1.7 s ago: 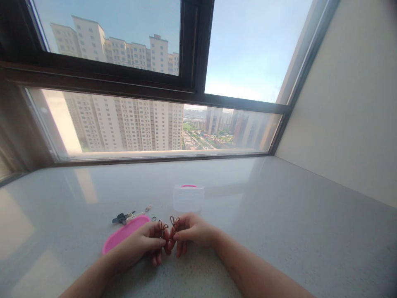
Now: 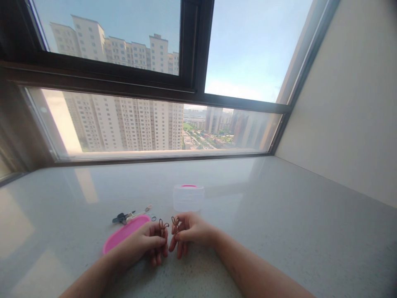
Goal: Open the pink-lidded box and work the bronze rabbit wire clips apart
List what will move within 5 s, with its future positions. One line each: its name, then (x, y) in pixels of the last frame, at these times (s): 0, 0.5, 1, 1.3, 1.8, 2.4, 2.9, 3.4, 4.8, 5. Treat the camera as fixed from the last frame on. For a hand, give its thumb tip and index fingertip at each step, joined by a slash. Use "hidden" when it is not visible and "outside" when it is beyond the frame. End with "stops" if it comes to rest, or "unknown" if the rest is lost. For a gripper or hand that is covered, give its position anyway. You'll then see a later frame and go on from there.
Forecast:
bronze rabbit wire clip: (163, 228) (163, 228) (164, 227) (164, 226) (162, 224) (160, 217) stops
bronze rabbit wire clip: (175, 225) (174, 225) (173, 224) (173, 224) (174, 221) (178, 212) (178, 211) (176, 212) (176, 215) (176, 215)
left hand: (168, 244)/(167, 243) (170, 244)/(168, 241) (171, 240)/(171, 234) (171, 238)/(170, 233) (171, 234)/(169, 224) (167, 223)/(163, 204) (167, 222)/(165, 205) (166, 221)/(166, 204) (166, 222)/(166, 207) (166, 223)/(167, 208)
right hand: (176, 242)/(173, 233) (175, 242)/(173, 234) (174, 240)/(172, 232) (173, 238)/(172, 230) (174, 236)/(174, 221) (175, 225)/(175, 203) (175, 223)/(176, 201) (174, 223)/(174, 204) (173, 227)/(173, 209) (173, 227)/(173, 209)

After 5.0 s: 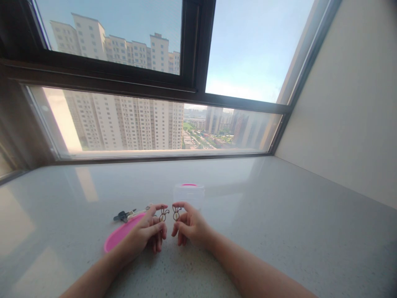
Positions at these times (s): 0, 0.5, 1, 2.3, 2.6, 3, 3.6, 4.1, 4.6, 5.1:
left hand: (167, 221)/(167, 207) (168, 227)/(169, 209) (167, 228)/(169, 210) (168, 226)/(168, 210) (168, 227)/(168, 211) (168, 227)/(168, 211) (168, 227)/(168, 210) (168, 226)/(168, 209) (168, 227)/(169, 211) (169, 228)/(168, 218)

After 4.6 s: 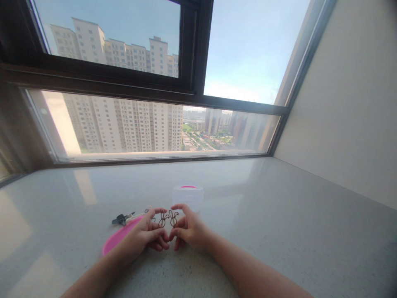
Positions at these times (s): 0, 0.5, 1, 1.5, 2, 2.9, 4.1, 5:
left hand: (167, 230)/(168, 214) (168, 231)/(167, 221) (168, 227)/(166, 225) (168, 227)/(165, 228) (166, 228)/(163, 231) (166, 225)/(164, 227) (166, 235)/(164, 230) (164, 233)/(164, 231)
right hand: (170, 234)/(172, 211) (170, 234)/(171, 212) (170, 232)/(172, 217) (170, 231)/(173, 219) (171, 231)/(174, 223) (171, 231)/(173, 230) stops

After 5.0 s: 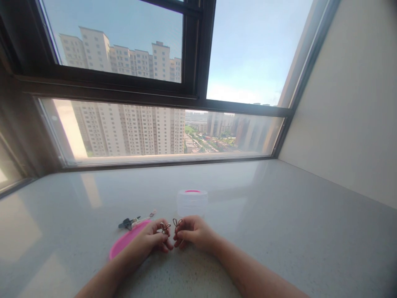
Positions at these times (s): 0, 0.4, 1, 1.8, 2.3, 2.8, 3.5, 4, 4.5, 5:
left hand: (169, 238)/(169, 236) (171, 234)/(169, 234) (170, 233)/(169, 226) (171, 233)/(171, 226) (172, 234)/(172, 218) (172, 240)/(173, 226) (172, 241)/(173, 229) (173, 242)/(172, 231) (174, 241)/(172, 232) (175, 243)/(173, 240)
right hand: (177, 237)/(177, 234) (177, 233)/(177, 230) (177, 235)/(176, 221) (178, 234)/(177, 219) (177, 232)/(177, 217) (176, 232)/(177, 217) (178, 235)/(178, 231) stops

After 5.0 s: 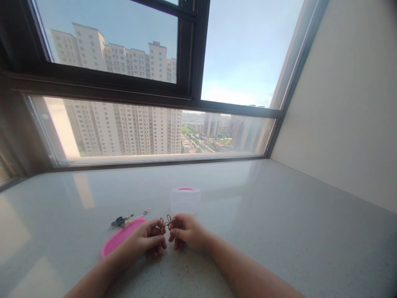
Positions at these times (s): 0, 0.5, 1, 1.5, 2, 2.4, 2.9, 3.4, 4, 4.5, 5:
bronze rabbit wire clip: (163, 226) (161, 225) (160, 220) (158, 216) (160, 216) (159, 216) (157, 215) stops
bronze rabbit wire clip: (170, 223) (173, 219) (174, 216) (176, 213) (173, 216) (171, 225) stops
left hand: (167, 239)/(165, 236) (166, 236)/(164, 233) (165, 227)/(164, 226) (165, 222)/(163, 220) (164, 221)/(160, 205) (162, 222)/(161, 207) (161, 219)/(159, 207) stops
right hand: (168, 233)/(170, 229) (169, 228)/(173, 226) (171, 226)/(173, 224) (173, 223)/(174, 221) (171, 225)/(171, 220) (168, 236)/(167, 221) (167, 237)/(167, 222) (168, 240)/(164, 219) (168, 239)/(165, 219) (168, 236)/(167, 217) (168, 237)/(168, 212)

